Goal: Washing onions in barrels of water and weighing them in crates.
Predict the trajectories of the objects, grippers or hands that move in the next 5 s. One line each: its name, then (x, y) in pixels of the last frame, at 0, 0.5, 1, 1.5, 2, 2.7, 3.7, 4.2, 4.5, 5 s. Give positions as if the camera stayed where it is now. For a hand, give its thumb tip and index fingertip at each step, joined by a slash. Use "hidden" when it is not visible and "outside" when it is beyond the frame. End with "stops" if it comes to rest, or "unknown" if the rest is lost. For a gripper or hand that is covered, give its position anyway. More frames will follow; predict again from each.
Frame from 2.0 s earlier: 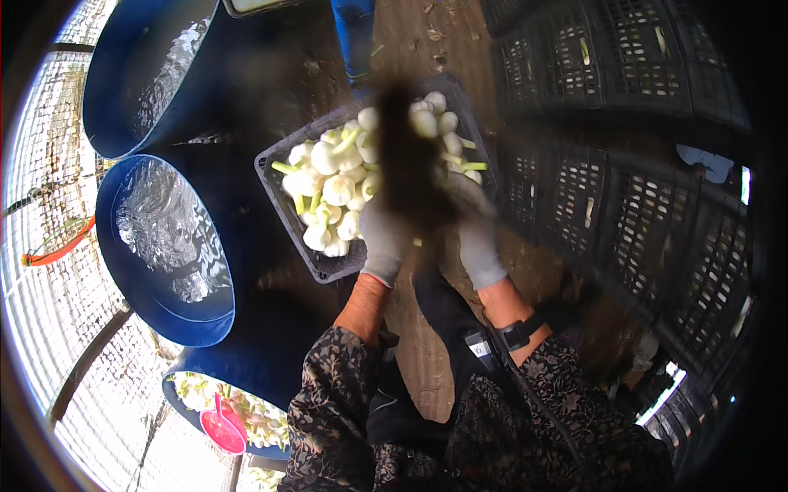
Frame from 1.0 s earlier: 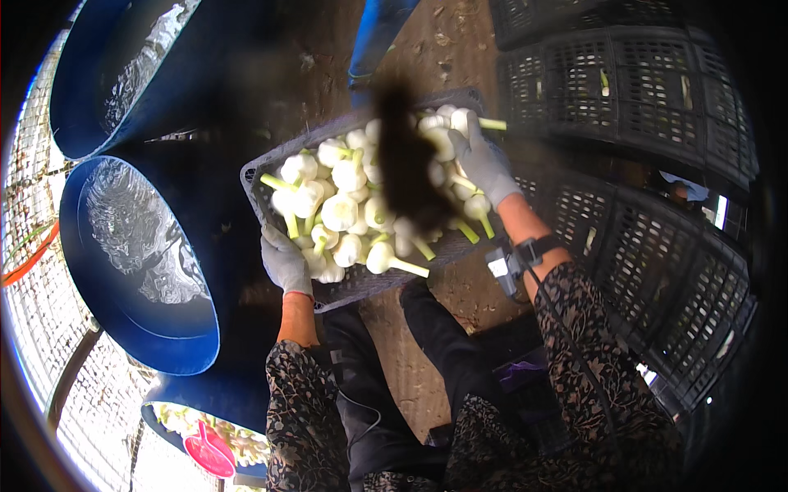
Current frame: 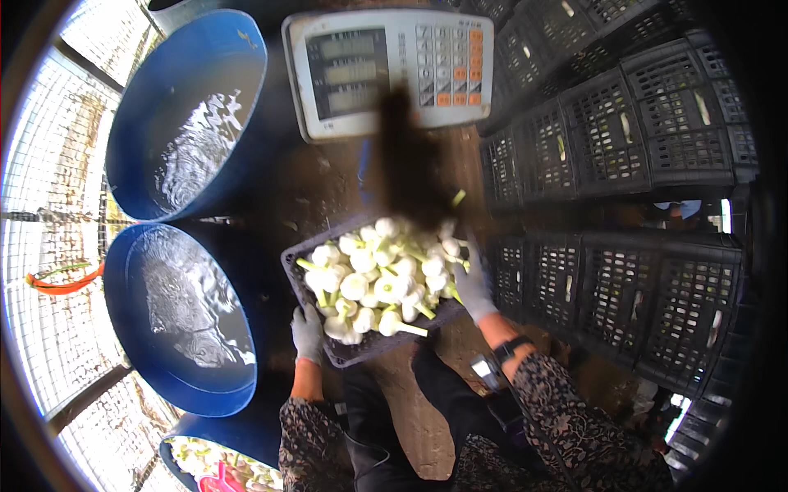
dark plastic crate of onions: (379, 283) (393, 275) (393, 275) (393, 275) (393, 275) (387, 270) (390, 273) (436, 414) (469, 450) hidden
left hand: (312, 301)/(308, 300) (288, 352)/(283, 341) (519, 437)/(531, 415) (509, 435)/(515, 421) (516, 464)/(535, 448) (323, 321)/(314, 312) (311, 302)/(311, 303) (241, 470)/(230, 451) outside/(222, 470) unknown
right hand: (463, 262)/(474, 241) (502, 336)/(506, 329) (482, 309)/(481, 301) (467, 332)/(467, 321) (500, 250)/(495, 247) (475, 264)/(478, 250) (473, 252)/(469, 245) (522, 394)/(520, 385) (519, 409)/(522, 397) unknown

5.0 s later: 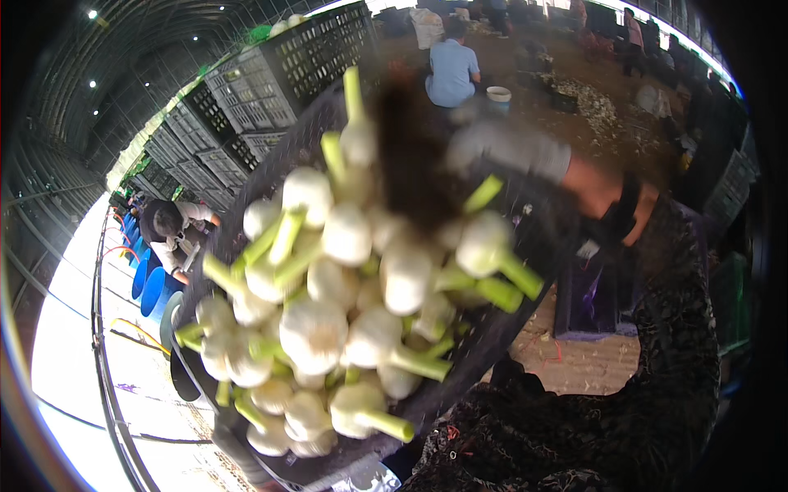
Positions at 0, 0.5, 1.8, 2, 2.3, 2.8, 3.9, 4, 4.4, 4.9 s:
dark plastic crate of onions: (357, 289) (451, 165) (462, 146) (468, 142) (458, 151) (430, 186) (468, 234) (463, 251) (448, 372) (406, 420)
left hand: (232, 396)/(233, 377) (344, 200)/(351, 197) (355, 169)/(363, 167) (376, 155)/(380, 155) (376, 184)/(377, 184) (340, 209)/(343, 214) (407, 301)/(393, 297) (409, 322)/(395, 318) (391, 440)/(379, 433) (383, 486)/(375, 480)
right hand: (453, 175)/(457, 160) (527, 118)/(516, 107) (567, 161)/(556, 153) (556, 160)/(550, 152) (582, 147)/(550, 149) (527, 125)/(515, 127) (526, 152)/(509, 146) (530, 161)/(512, 155) (525, 236)/(498, 227) (432, 332)/(420, 327)

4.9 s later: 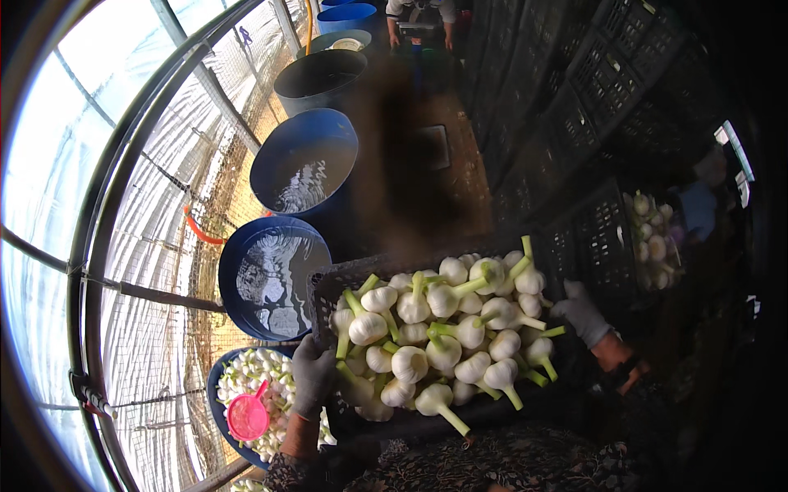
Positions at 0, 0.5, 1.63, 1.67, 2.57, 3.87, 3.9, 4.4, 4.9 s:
dark plastic crate of onions: (441, 335) (429, 305) (425, 300) stops
bunch of white onions with green stems: hidden hidden hidden hidden hidden hidden hidden (472, 339) (458, 345)
left hand: (332, 350)/(332, 336) (356, 318)/(349, 314) (360, 313)/(349, 305) (356, 311)/(344, 300) (324, 340)/(318, 343) (325, 341)/(310, 342) (326, 341)/(311, 341) stops
right hand: (553, 310)/(546, 294) (503, 297)/(502, 291) (487, 299)/(491, 292) (488, 299)/(494, 290) (455, 362)/(459, 357) (428, 340)/(420, 336) (427, 339)/(421, 335) (466, 320)/(470, 317) (457, 331)/(467, 321)

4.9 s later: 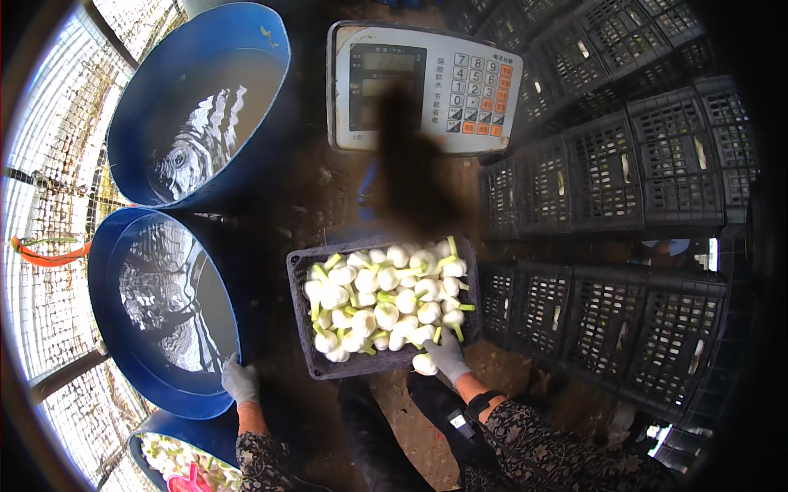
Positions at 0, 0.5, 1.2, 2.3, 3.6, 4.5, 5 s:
bunch of white onions with green stems: (425, 357) (422, 374) (424, 364) (431, 405) (443, 438) (440, 441) (449, 435)
left hand: (247, 356)/(243, 358) (249, 356)/(244, 357) (246, 354)/(236, 351) (249, 357)/(244, 358) (378, 321)/(379, 293) (445, 324)/(447, 315) (452, 328)/(424, 309)
right hand: (425, 340)/(436, 323) (415, 375)/(416, 354) (411, 361)/(415, 342) (422, 409)/(422, 385) (438, 438)/(439, 424) (436, 440)/(436, 429) (446, 433)/(446, 422)

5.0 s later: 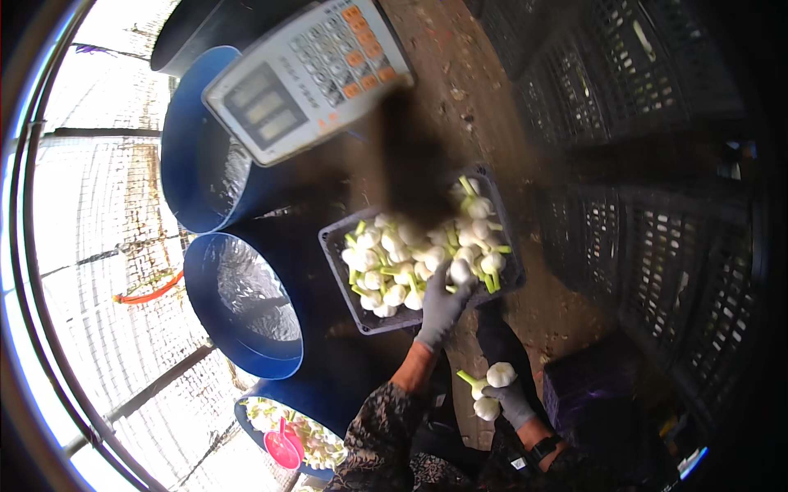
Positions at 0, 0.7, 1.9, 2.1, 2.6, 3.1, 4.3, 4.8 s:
bunch of white onions with green stems: (490, 391) (570, 381) (584, 340) (572, 332) (337, 464) (318, 482) hidden hidden
single small white onion: (459, 271) (317, 464) outside (353, 478) outside outside hidden hidden
left hand: (474, 281)/(449, 262) (315, 479)/(319, 439) outside/(347, 486) (344, 476)/(345, 471) outside outside outside outside
right hand: (485, 389)/(490, 377) (567, 381)/(557, 375) (581, 339)/(573, 326) (567, 330)/(560, 331) (325, 465)/(324, 454) (318, 486)/(316, 479) outside (412, 472)/(419, 462)

